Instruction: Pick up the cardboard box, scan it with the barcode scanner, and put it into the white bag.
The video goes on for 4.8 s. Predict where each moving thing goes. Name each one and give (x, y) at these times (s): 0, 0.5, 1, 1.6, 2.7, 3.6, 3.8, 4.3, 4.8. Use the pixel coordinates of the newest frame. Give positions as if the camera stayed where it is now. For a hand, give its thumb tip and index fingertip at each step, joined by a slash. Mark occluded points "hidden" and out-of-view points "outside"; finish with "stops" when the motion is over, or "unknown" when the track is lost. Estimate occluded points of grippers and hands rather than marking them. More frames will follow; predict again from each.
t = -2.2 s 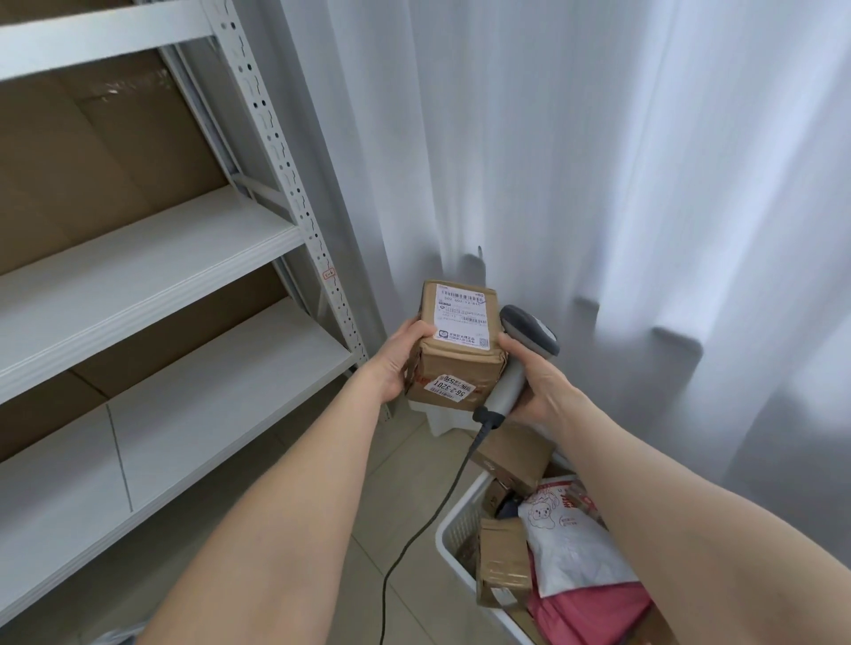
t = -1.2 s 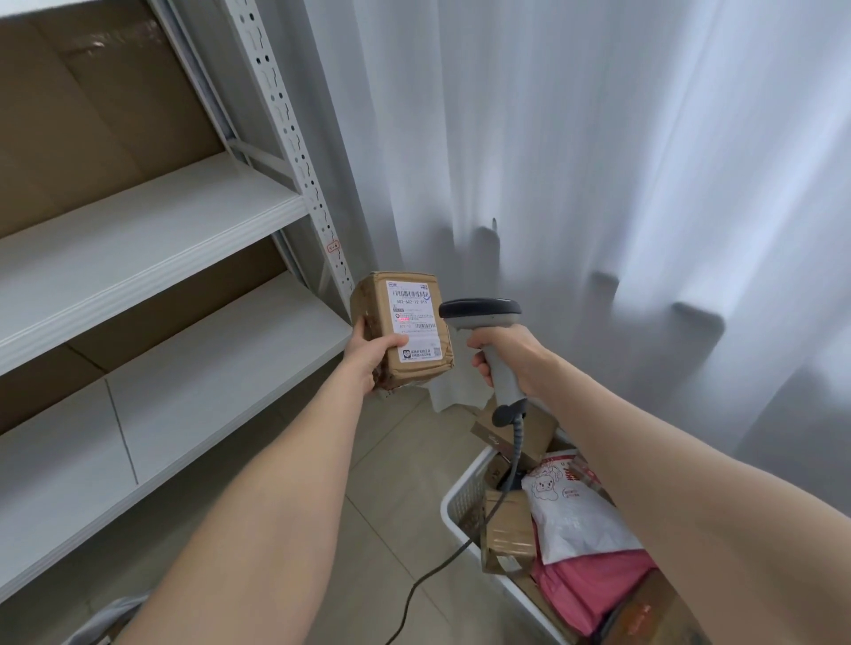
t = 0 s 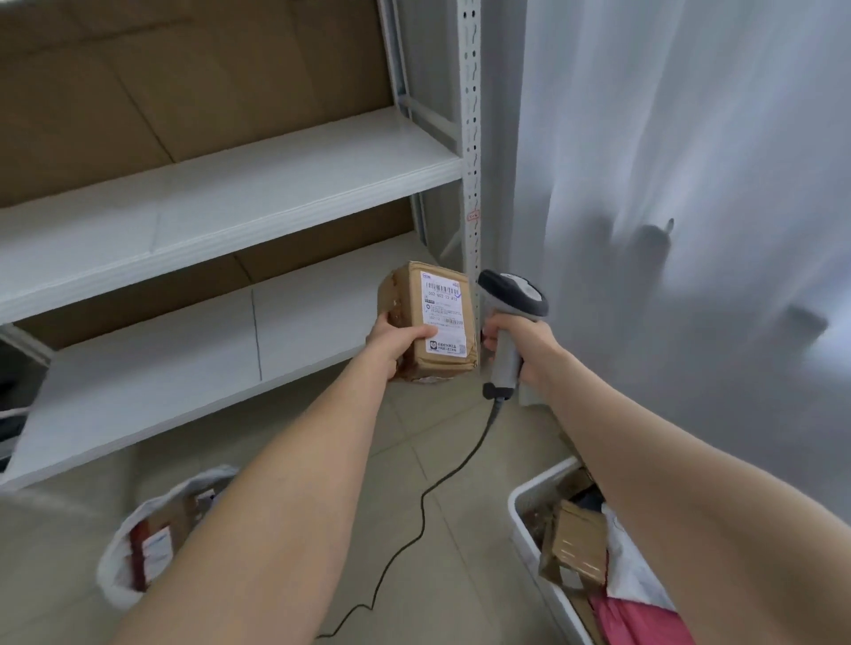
gray barcode scanner: (509, 326) (280, 403) (141, 479) (252, 511) (267, 507) (257, 498) (255, 491) (231, 450) (308, 477)
cardboard box with white labels: (428, 319) (188, 432) (76, 501) (204, 505) (230, 497) (233, 501) (226, 495) (155, 483) hidden
left hand: (436, 329)/(405, 313) (217, 431)/(185, 422) (105, 502)/(88, 500) (219, 511)/(190, 499) (248, 514)/(231, 490) (240, 523)/(233, 494) (221, 505)/(226, 487) (193, 427)/(202, 412) (283, 406)/(302, 384)
right hand: (485, 331)/(488, 327) (253, 416)/(260, 409) (117, 488)/(124, 479) (236, 512)/(245, 507) (258, 507)/(260, 504) (244, 496)/(247, 495) (244, 491)/(247, 487) (219, 447)/(220, 446) (297, 457)/(296, 464)

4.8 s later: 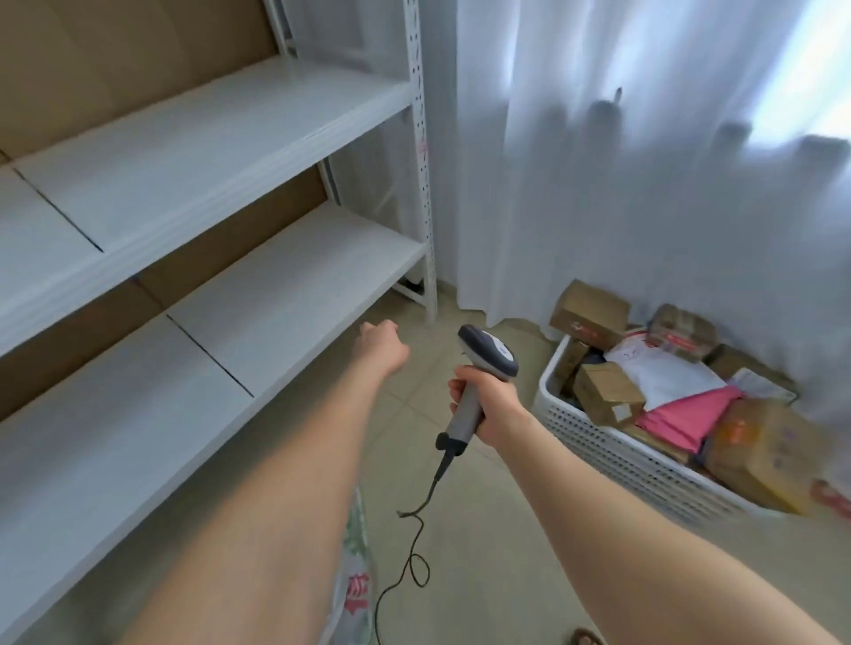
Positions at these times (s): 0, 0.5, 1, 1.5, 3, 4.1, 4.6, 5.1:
gray barcode scanner: (477, 383) (694, 360) (723, 326) (656, 346) (740, 185) (746, 99) (738, 101) (737, 88)
cardboard box with clear tape: (608, 392) (608, 392) (608, 392) (608, 392) (688, 179) (687, 98) (641, 109) (629, 111)
left hand: (394, 346)/(391, 324) (612, 316)/(598, 300) (636, 303)/(621, 293) (603, 335)/(589, 333) (673, 143)/(671, 165) (686, 76)/(657, 98) (657, 116)/(609, 98) (640, 120)/(600, 103)
right hand: (451, 375)/(459, 378) (667, 344)/(667, 348) (699, 316)/(701, 319) (642, 335)/(642, 347) (731, 155)/(705, 180) (717, 102)/(715, 94) (717, 98)/(716, 103) (716, 87)/(712, 89)

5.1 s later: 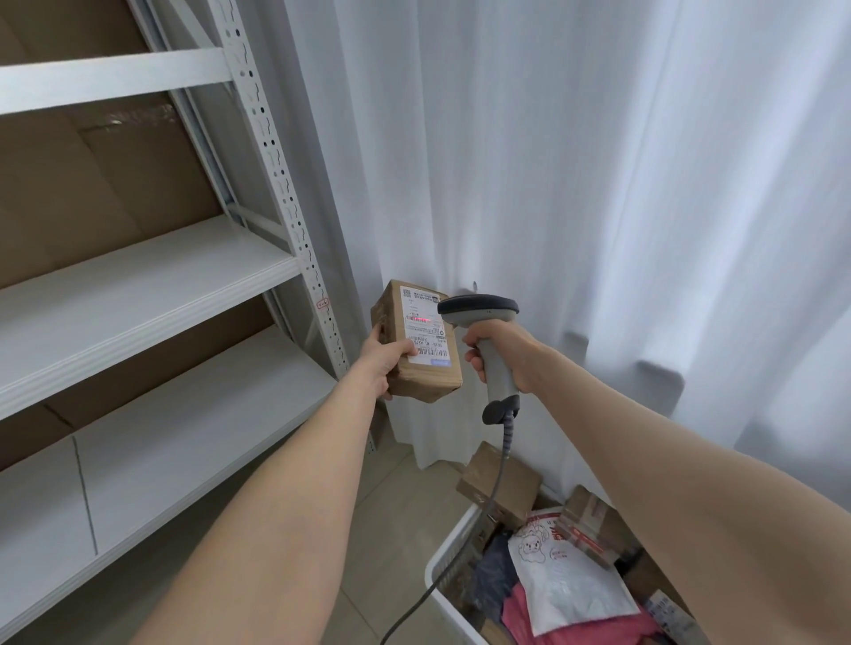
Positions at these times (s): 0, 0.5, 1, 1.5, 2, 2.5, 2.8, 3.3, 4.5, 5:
gray barcode scanner: (489, 346) (468, 340) (427, 365) (252, 499) outside outside outside outside (381, 604) (608, 587)
cardboard box with clear tape: (418, 339) (399, 342) (356, 359) (157, 530) outside outside outside outside hidden hidden
left hand: (416, 355)/(396, 325) (400, 355)/(378, 329) (356, 370)/(336, 353) (167, 534)/(134, 531) outside outside outside outside (338, 535)/(343, 504) (527, 526)/(524, 504)
right hand: (466, 343)/(466, 343) (445, 342)/(445, 343) (399, 365)/(403, 365) (216, 516)/(219, 510) outside outside outside outside (358, 580)/(365, 579) (587, 555)/(585, 561)

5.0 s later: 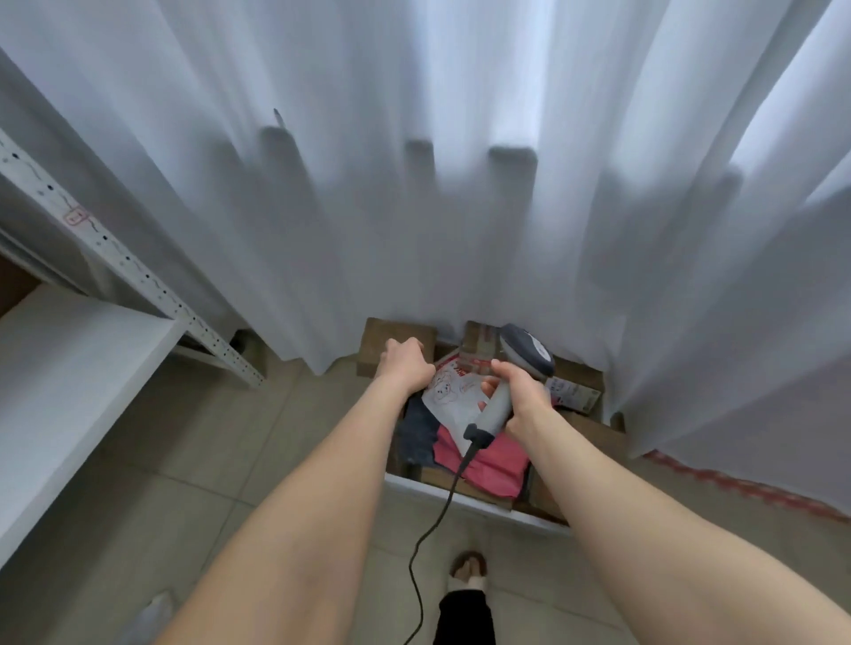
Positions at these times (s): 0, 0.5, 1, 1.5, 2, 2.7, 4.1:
gray barcode scanner: (512, 383) (526, 357) (520, 359) (517, 310) (483, 232) (419, 217) (371, 215)
small cardboard box with red and white tape: (480, 346) (480, 346) (487, 351) (463, 305) (389, 240) (326, 156) (251, 227)
left hand: (425, 367)/(417, 349) (472, 342)/(459, 333) (482, 347)/(467, 351) (444, 273)/(450, 270) (357, 165)/(343, 172) (314, 150)/(308, 179) (252, 249)/(201, 229)
right hand: (486, 365)/(487, 371) (509, 345)/(517, 355) (503, 348)/(508, 355) (494, 296)/(495, 306) (449, 205)/(446, 226) (377, 200)/(379, 210) (328, 220)/(336, 218)

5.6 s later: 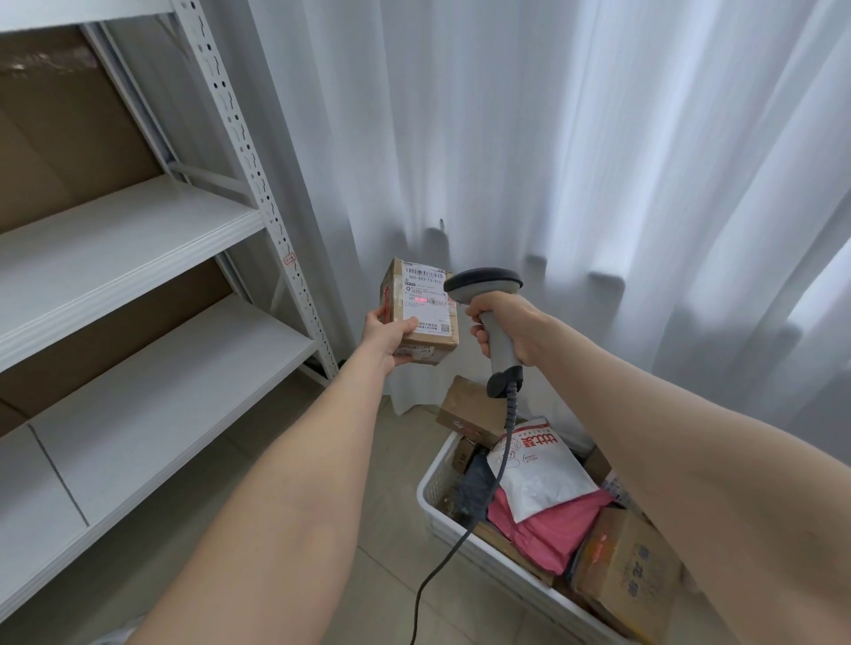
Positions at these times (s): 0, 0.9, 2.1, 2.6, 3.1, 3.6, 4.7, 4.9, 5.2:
gray barcode scanner: (495, 319) (519, 315) (467, 340) (205, 491) outside outside outside outside outside
small cardboard box with red and white tape: (419, 310) (437, 313) (398, 344) (127, 514) outside outside outside outside hidden
left hand: (418, 326)/(391, 310) (436, 330)/(404, 313) (395, 357)/(359, 351) (123, 531)/(101, 533) outside outside outside outside outside
right hand: (469, 317)/(471, 318) (490, 314)/(493, 316) (436, 336)/(446, 335) (142, 513)/(181, 492) outside outside outside outside outside

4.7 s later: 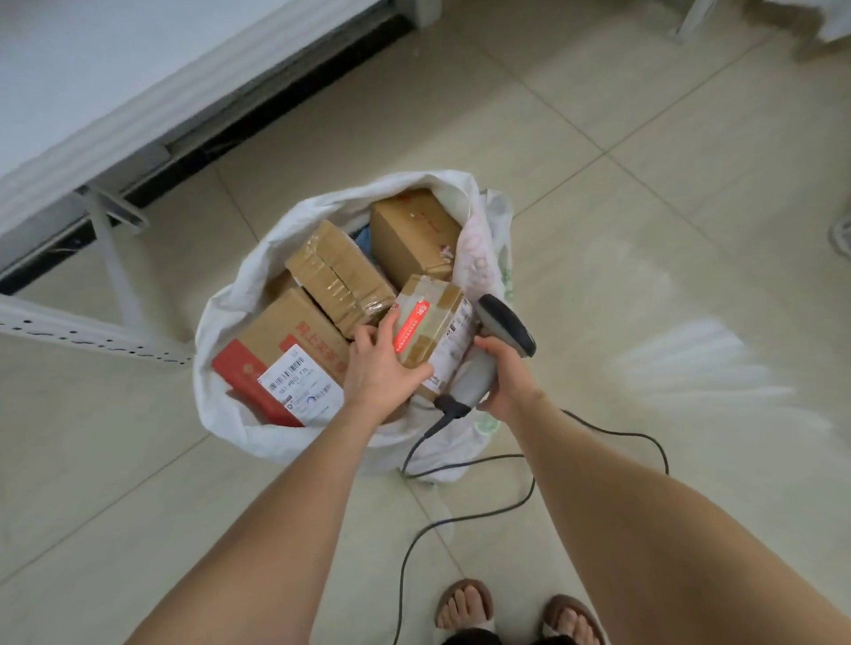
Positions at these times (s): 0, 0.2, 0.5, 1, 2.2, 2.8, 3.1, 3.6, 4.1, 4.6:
gray barcode scanner: (484, 359) (499, 361) (519, 360) (554, 362) hidden hidden outside outside hidden hidden
left hand: (428, 365)/(393, 306) (428, 361)/(390, 306) (453, 401)/(460, 366) (434, 356)/(451, 341) unknown
right hand: (466, 344)/(469, 343) (481, 353)/(480, 344) (493, 353)/(480, 347) (526, 356)/(523, 347) unknown

